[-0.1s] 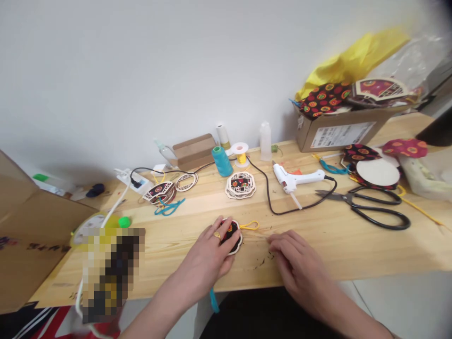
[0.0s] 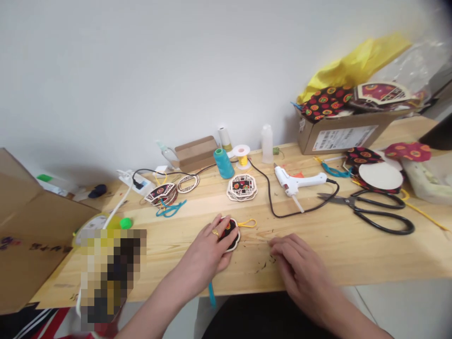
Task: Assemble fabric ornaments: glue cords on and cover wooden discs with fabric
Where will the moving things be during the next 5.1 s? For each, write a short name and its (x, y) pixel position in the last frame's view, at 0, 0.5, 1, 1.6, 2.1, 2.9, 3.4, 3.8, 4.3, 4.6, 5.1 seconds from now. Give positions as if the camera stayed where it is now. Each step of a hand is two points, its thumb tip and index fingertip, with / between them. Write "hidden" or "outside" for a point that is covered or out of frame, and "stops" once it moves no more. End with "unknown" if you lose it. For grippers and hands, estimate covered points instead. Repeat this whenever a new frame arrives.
scalloped fabric ornament with yellow loop and teal tassel: (225, 234) (206, 194) (204, 183) stops
white hot glue gun: (293, 183) (293, 183) (293, 183) (289, 181) (295, 171) (304, 164) stops
octagonal wooden lattice frame: (242, 186) (242, 186) (242, 186) (242, 186) (242, 186) (238, 186) (258, 219) (260, 220) (256, 220) (256, 219) (248, 196)
octagonal fabric ornament with lattice border: (242, 187) (242, 187) (242, 187) (242, 187) (242, 187) (239, 187) (259, 220) stops
scalloped wooden lattice frame: hidden hidden hidden hidden hidden (240, 190) (262, 224) stops
scalloped wooden lattice frame: hidden hidden hidden hidden hidden (240, 191) (262, 225) stops
left hand: (226, 249)/(239, 231) (210, 204)/(217, 194) (212, 190)/(215, 181) (211, 190)/(208, 172) (232, 192)/(228, 181) (218, 187)/(219, 184) (233, 193)/(237, 211) (253, 206)/(251, 219) (240, 197)/(243, 206) (239, 195)/(244, 206) (241, 195)/(243, 196)
right hand: (282, 255)/(272, 260) (281, 254)/(271, 258) (282, 255)/(270, 259) (291, 189)/(287, 180) (302, 175)/(295, 170) (236, 199)/(241, 169) (263, 240)/(253, 197) (272, 188)/(260, 191) (260, 227)/(246, 196) (269, 239)/(244, 203) (260, 214)/(251, 177)

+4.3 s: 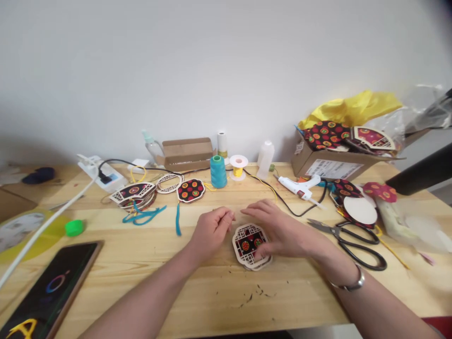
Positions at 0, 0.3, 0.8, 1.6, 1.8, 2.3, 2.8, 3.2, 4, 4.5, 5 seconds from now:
octagonal wooden lattice frame: (250, 244) (249, 242) (246, 216) (227, 205) stops
octagonal fabric ornament with lattice border: (251, 246) (250, 244) (251, 246) (251, 242) (256, 243) (261, 200) (258, 198) stops
scalloped wooden lattice frame: (253, 250) (253, 250) (253, 250) (253, 250) (253, 250) (253, 250) (251, 245) (246, 220) (248, 224) (226, 205) (225, 206)
scalloped wooden lattice frame: (253, 250) (253, 250) (253, 250) (253, 250) (253, 250) (253, 250) (251, 246) (247, 222) (249, 226) (262, 220) (258, 209)
thin wooden outline ring: hidden hidden hidden hidden (253, 248) (253, 248) (250, 244) (249, 218) (256, 194) (250, 195) (250, 195)
left hand: (234, 213)/(235, 223) (233, 212)/(235, 224) (237, 213)/(236, 213) (218, 202)/(215, 191) (222, 205)/(226, 199) (234, 217)/(238, 219) (235, 216)/(238, 222) (239, 213)/(237, 220) (239, 213)/(237, 223) (221, 201)/(221, 199) (228, 215)/(216, 192)
right hand: (252, 251)/(239, 213) (259, 267)/(236, 220) (253, 237)/(250, 193) (257, 257)/(238, 223) (254, 229)/(244, 220) (263, 210)/(260, 191) (260, 264)/(240, 220) (252, 236)/(249, 193) (265, 197)/(261, 198) (263, 202)/(267, 214) (267, 194)/(270, 207)

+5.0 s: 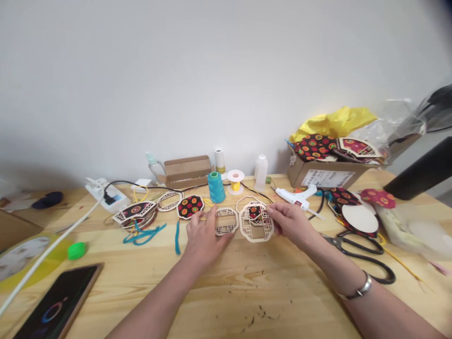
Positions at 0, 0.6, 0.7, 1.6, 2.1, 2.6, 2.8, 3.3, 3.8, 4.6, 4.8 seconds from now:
scalloped wooden lattice frame: (225, 221) (230, 230) stops
scalloped wooden lattice frame: (256, 222) (248, 245) (249, 246) (242, 239) (240, 235) (239, 232) (240, 234) (241, 238) stops
black-handled scissors: (350, 250) (350, 250) (350, 250) (356, 254) (286, 223) (268, 226) (269, 228) stops
left hand: (228, 230)/(216, 208) (238, 227)/(242, 228) (242, 231)/(243, 234) (234, 229)/(234, 231) (234, 226)/(230, 230) (231, 224)/(233, 216) (233, 227)/(235, 218) (232, 228)/(236, 220) (229, 231)/(235, 220) (227, 231)/(233, 216) (226, 231)/(232, 216)
right hand: (263, 207)/(268, 220) (255, 222)/(250, 230) (254, 221)/(249, 230) (359, 258)/(348, 247) (280, 233)/(283, 221) (259, 234)/(268, 224) (259, 233)/(270, 225) (263, 237)/(273, 225) (263, 237)/(273, 224) (262, 232)/(275, 224) (262, 232)/(275, 224)

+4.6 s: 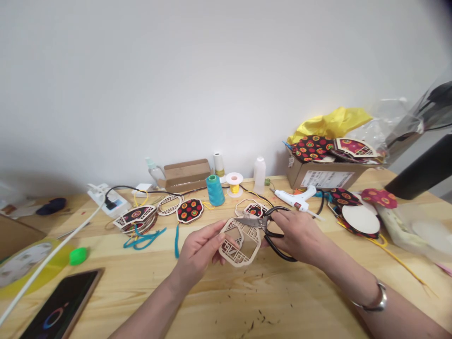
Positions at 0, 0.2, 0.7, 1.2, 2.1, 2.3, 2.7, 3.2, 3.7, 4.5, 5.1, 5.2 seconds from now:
scalloped wooden lattice frame: (240, 242) (239, 242) (239, 241) (238, 241) (238, 250) (241, 263) (252, 265) (243, 245) (224, 226) (227, 228) stops
left hand: (225, 234)/(231, 219) (224, 234)/(230, 219) (224, 233)/(231, 220) (224, 231)/(230, 220) (231, 231)/(234, 231) (239, 239)/(240, 242) (241, 257)/(250, 243) (247, 278)/(237, 214) (230, 245)/(217, 207) (236, 251)/(224, 208) stops
right hand: (260, 234)/(274, 226) (260, 234)/(274, 226) (260, 234)/(273, 228) (260, 237)/(273, 230) (261, 235)/(270, 227) (253, 242)/(259, 238) (251, 238)/(258, 232) (252, 227)/(260, 225) (261, 227)/(266, 223) (259, 227)/(271, 226) stops

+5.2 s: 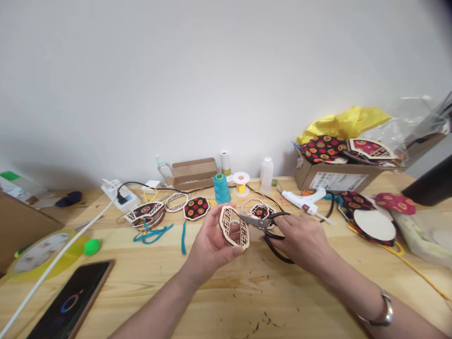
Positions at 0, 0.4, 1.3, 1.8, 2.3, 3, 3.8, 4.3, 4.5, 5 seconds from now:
scalloped wooden lattice frame: (234, 235) (234, 235) (234, 235) (234, 235) (234, 235) (234, 235) (232, 222) (235, 228) (230, 227) (228, 228)
scalloped wooden lattice frame: (234, 228) (232, 227) (228, 225) (224, 227) (234, 230) (273, 197) (254, 259) (236, 231) (231, 229) (228, 230)
black-handled scissors: (271, 229) (272, 230) (290, 280) (285, 285) (377, 273) stops
plain wooden disc: (374, 225) (374, 225) (374, 225) (374, 225) (374, 225) (374, 225) (374, 225) (374, 225) (377, 218) (391, 218)
left hand: (243, 249)/(231, 208) (239, 247)/(229, 207) (225, 239)/(229, 204) (219, 228)/(231, 206) (246, 243)/(230, 206) (219, 217)/(219, 208) (239, 229)/(230, 209) (239, 240)/(236, 212) (234, 236)/(230, 211) (232, 237)/(228, 213)
right hand: (266, 230)/(279, 229) (265, 232)/(280, 232) (298, 330)/(282, 287) (291, 286)/(282, 270) (390, 266)/(372, 250) (281, 198)/(281, 203) (264, 240)/(257, 246) (296, 202)/(300, 211) (349, 209)/(369, 210) (364, 220)/(401, 216)

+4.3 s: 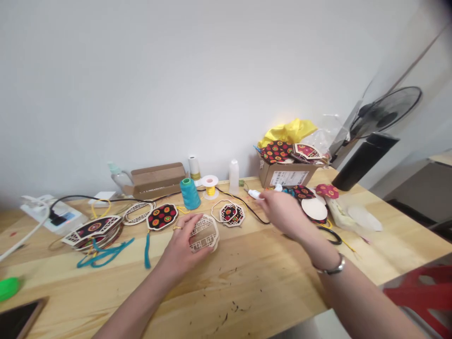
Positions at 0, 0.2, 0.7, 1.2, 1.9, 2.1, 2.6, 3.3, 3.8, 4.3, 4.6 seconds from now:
scalloped wooden lattice frame: (203, 232) (198, 232) (196, 233) (195, 236) (197, 235) (197, 231) (197, 235) (189, 234) stops
scalloped wooden lattice frame: (204, 234) (199, 234) (196, 236) (195, 237) (198, 236) (197, 232) (197, 236) (190, 233) stops
plain wooden disc: (314, 209) (314, 205) (323, 204) (223, 259) (225, 259) (226, 260) (231, 258) (225, 266) (225, 266) (222, 268) (221, 268)
left hand: (208, 243)/(204, 216) (203, 240)/(199, 216) (201, 241)/(197, 218) (196, 239)/(199, 217) (204, 245)/(194, 218) (205, 240)/(192, 214) (203, 243)/(195, 216) (222, 277)/(223, 243) (219, 286)/(228, 242) (215, 280)/(227, 243) (215, 281)/(228, 244)
right hand: (256, 199)/(260, 207) (296, 201)/(309, 200) (307, 208)/(329, 201) (227, 285)/(214, 229) (232, 284)/(214, 241) (234, 278)/(216, 237) (238, 276)/(220, 230) (228, 264)/(221, 248) (298, 195)/(302, 197) (314, 191)/(308, 192) (311, 210)/(309, 212)

